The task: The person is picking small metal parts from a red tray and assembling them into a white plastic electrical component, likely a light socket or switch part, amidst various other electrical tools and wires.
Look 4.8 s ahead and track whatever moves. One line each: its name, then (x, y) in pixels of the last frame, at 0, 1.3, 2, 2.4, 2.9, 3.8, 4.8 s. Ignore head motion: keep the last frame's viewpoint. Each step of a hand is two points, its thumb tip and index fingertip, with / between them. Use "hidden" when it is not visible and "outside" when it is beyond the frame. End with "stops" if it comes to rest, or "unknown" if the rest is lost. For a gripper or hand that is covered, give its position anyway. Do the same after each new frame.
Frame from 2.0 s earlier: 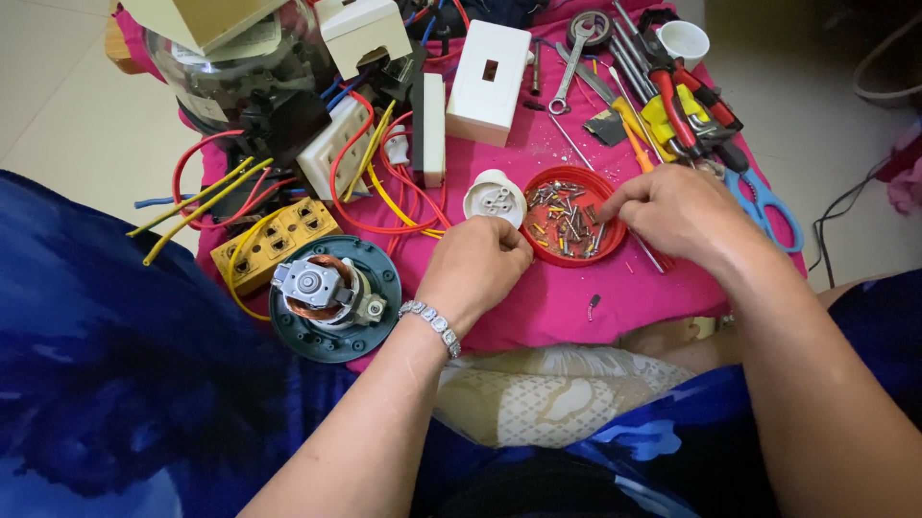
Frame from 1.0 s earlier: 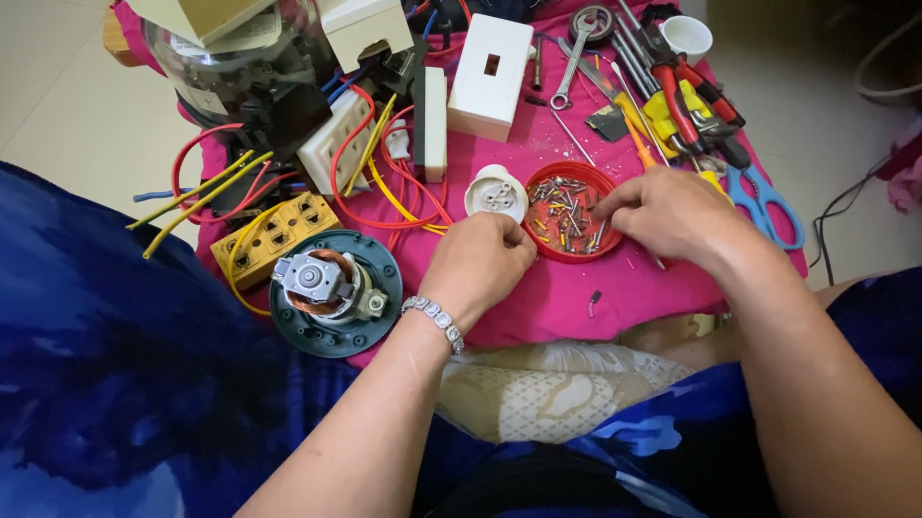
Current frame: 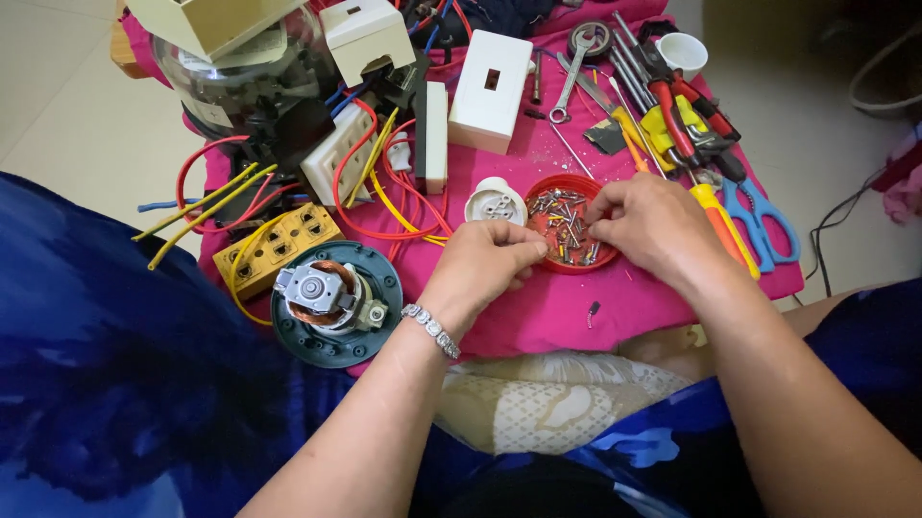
left hand: (538, 253)/(536, 248) (544, 236)/(546, 239) (544, 227)/(546, 229) (542, 229)/(544, 230) (542, 228)/(545, 229) (541, 230)/(544, 230) (540, 249)/(542, 247)
right hand: (599, 233)/(592, 225) (588, 210)/(584, 200) (562, 236)/(561, 212) (563, 237)/(563, 214) (563, 236)/(562, 215) (563, 228)/(565, 211) (617, 193)/(584, 189)

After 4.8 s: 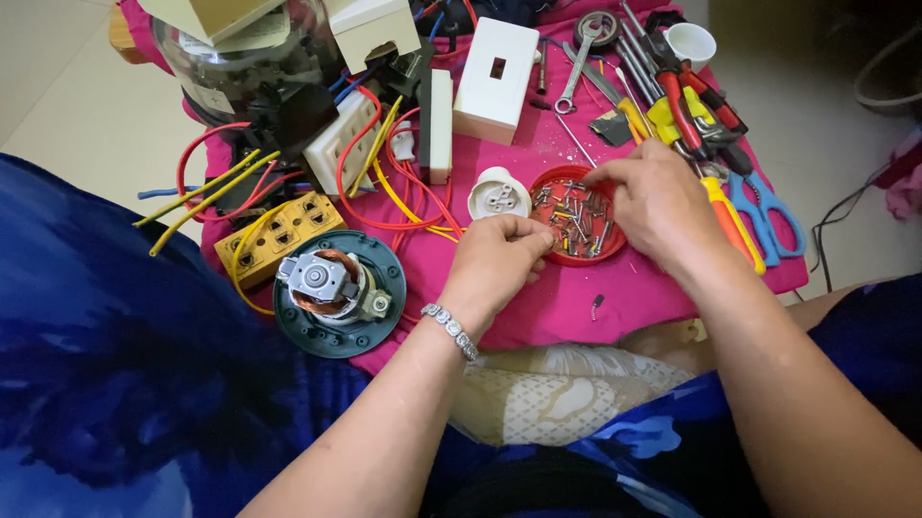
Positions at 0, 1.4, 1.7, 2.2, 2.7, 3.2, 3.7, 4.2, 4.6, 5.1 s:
left hand: (546, 241)/(547, 239) (546, 241)/(548, 237) (551, 219)/(555, 221) stops
right hand: (625, 185)/(591, 181) (590, 197)/(591, 192) (585, 196)/(583, 194) (575, 221)/(576, 208) (576, 221)/(577, 208) (575, 219)/(576, 208) (572, 221)/(574, 208) (568, 218)/(571, 209) (565, 223)/(571, 213) (571, 217)/(577, 233)

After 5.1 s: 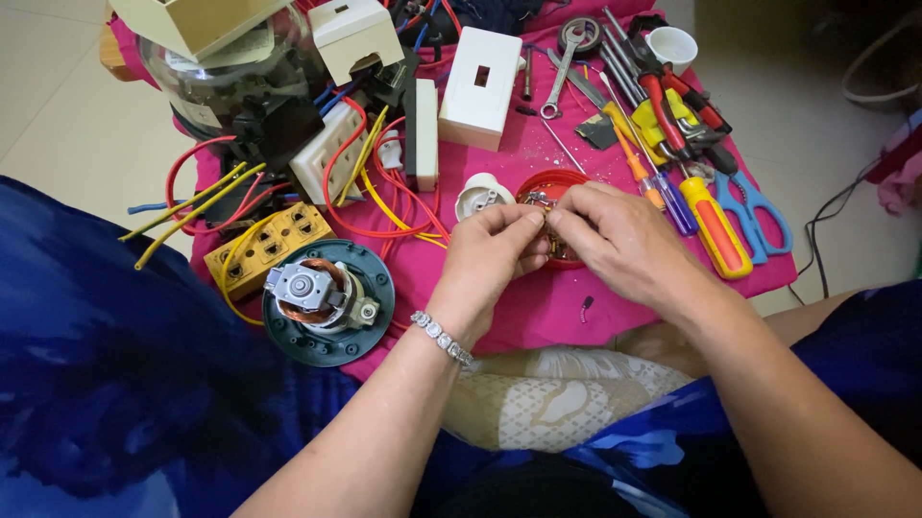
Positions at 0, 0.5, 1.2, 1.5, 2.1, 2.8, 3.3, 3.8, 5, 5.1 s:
small brass terminal pin: (545, 211) (544, 211) (544, 213) (544, 215) (544, 214) (543, 214) (541, 216) (541, 217) (544, 192) (544, 192)
left hand: (537, 218)/(540, 215) (536, 216)/(542, 216) (536, 215)/(539, 214) (536, 216)/(540, 215) (533, 218)/(537, 216) (535, 218)/(539, 216) (534, 220)/(537, 218) (531, 221)/(534, 219) (528, 195)/(544, 186) (527, 195)/(542, 185)
right hand: (555, 217)/(562, 233) (553, 222)/(557, 230) (555, 223)/(555, 227) (553, 222)/(554, 226) (555, 222)/(554, 230) (556, 221)/(554, 234) (556, 224)/(554, 228) (553, 223)/(550, 230) (570, 183)/(563, 199) (570, 183)/(563, 198)

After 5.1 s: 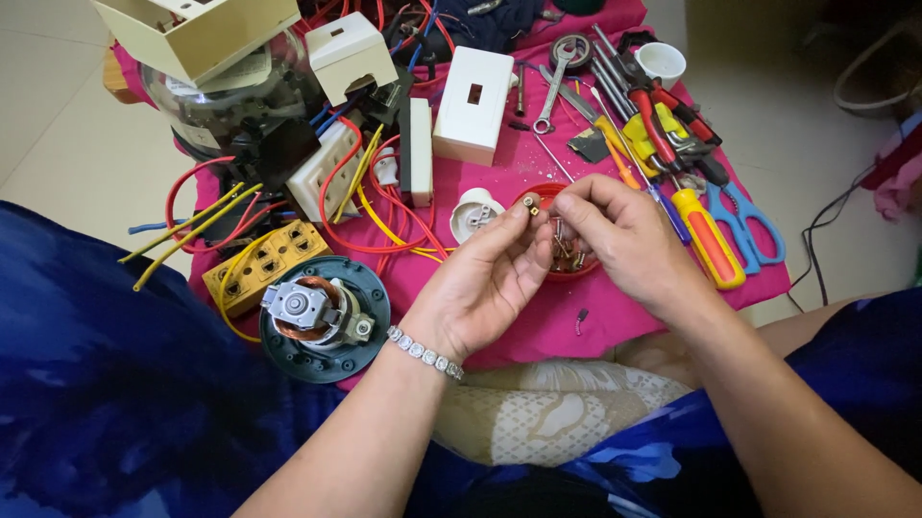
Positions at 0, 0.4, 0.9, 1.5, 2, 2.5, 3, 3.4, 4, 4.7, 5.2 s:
left hand: (517, 211)/(531, 201) (517, 214)/(525, 206) (526, 216)/(529, 211) (518, 213)/(516, 209) (521, 211)/(524, 208) (525, 211)/(522, 203) (537, 223)/(530, 202) (499, 208)/(499, 197) (488, 220)/(489, 210) (462, 206)/(441, 192) (460, 204)/(437, 188)
right hand: (558, 199)/(552, 212) (556, 211)/(550, 205) (550, 221)/(545, 206) (542, 230)/(540, 216) (549, 211)/(546, 204) (558, 196)/(554, 197) (551, 211)/(545, 219) (582, 190)/(582, 196) (571, 220)/(567, 207) (556, 239)/(551, 227) (518, 234)/(514, 220)

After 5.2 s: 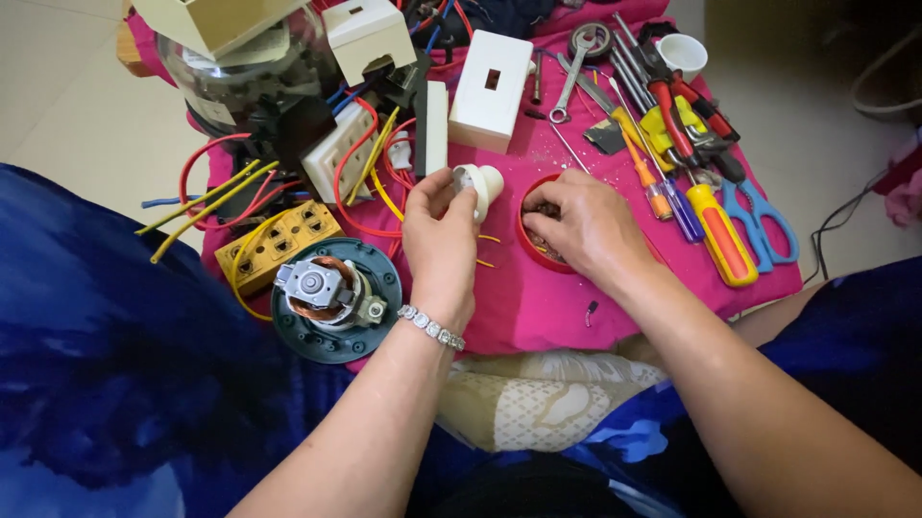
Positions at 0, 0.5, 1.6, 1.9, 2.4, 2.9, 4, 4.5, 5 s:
left hand: (474, 188)/(449, 171) (479, 189)/(460, 161) (543, 232)/(547, 225) (534, 229)/(534, 228) (535, 244)/(533, 245) (536, 247)/(537, 248) (556, 269)/(551, 267) (557, 275)/(554, 274) (569, 276)/(564, 274)
right hand: (530, 222)/(526, 208) (594, 182)/(595, 170) (568, 207)/(561, 197) (572, 208)/(554, 200) (576, 202)/(552, 200) (574, 209)/(544, 213) (644, 204)/(598, 210) (644, 212)/(599, 219) (659, 204)/(615, 212)

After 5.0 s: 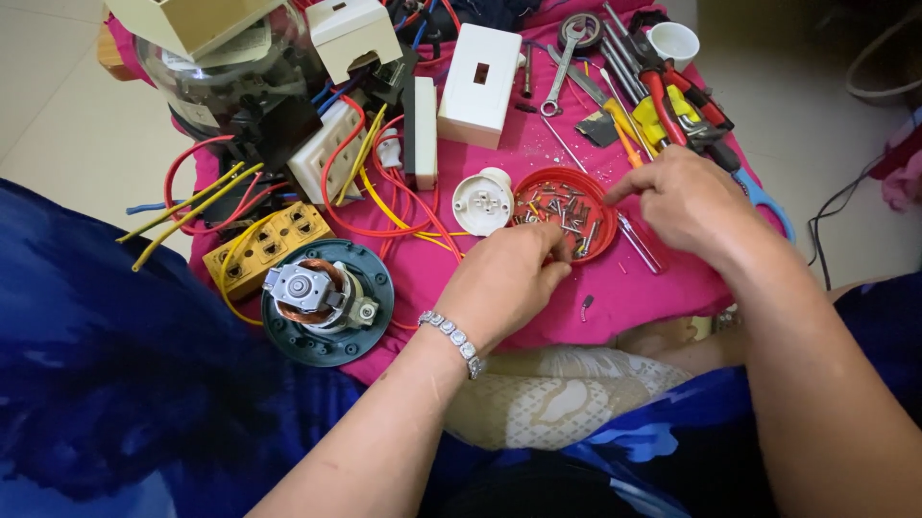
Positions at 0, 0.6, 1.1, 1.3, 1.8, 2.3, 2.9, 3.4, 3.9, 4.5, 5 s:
white plastic lamp holder: (483, 201) (483, 201) (483, 201) (483, 201) (483, 201) (502, 183) (495, 161) (511, 175) (535, 163) (548, 184) (557, 193)
left hand: (564, 272)/(560, 270) (571, 278)/(568, 276) (543, 248)/(548, 243) (534, 249)/(540, 237) (542, 234)/(547, 214) (519, 202)/(516, 166) (524, 181)/(484, 143) (491, 156)/(515, 159) (550, 193)/(519, 128) (568, 204)/(526, 152) (589, 235)/(537, 157)
right hand: (655, 197)/(610, 205) (640, 218)/(593, 225) (641, 224)/(592, 243) (644, 226)/(593, 243) (570, 225)/(559, 228) (574, 205)/(578, 191) (741, 167)/(737, 166) (716, 176)/(716, 180) (651, 124)/(654, 102) (538, 163)/(534, 146) (567, 142)/(560, 131)

